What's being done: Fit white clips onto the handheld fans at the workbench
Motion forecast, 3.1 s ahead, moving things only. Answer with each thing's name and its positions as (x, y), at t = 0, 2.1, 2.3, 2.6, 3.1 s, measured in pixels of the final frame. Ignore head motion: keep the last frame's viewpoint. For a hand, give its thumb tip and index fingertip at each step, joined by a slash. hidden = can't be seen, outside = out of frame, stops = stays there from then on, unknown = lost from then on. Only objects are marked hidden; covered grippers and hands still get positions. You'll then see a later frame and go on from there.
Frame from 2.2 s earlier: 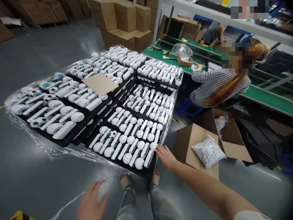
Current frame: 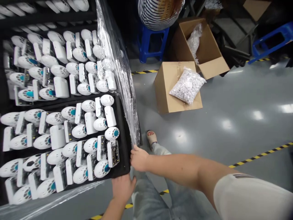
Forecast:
clear plastic stretch wrap: (134, 137) (146, 113) (138, 100) (137, 119) (138, 119)
right hand: (133, 166)/(134, 162) (153, 121)/(155, 118) (145, 129)/(143, 121) (137, 143)/(133, 139) (141, 160)/(136, 153)

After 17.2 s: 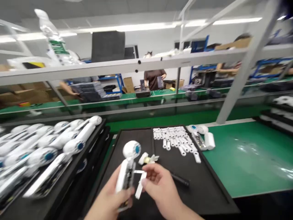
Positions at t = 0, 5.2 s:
white handheld fan: (127, 171) (129, 125)

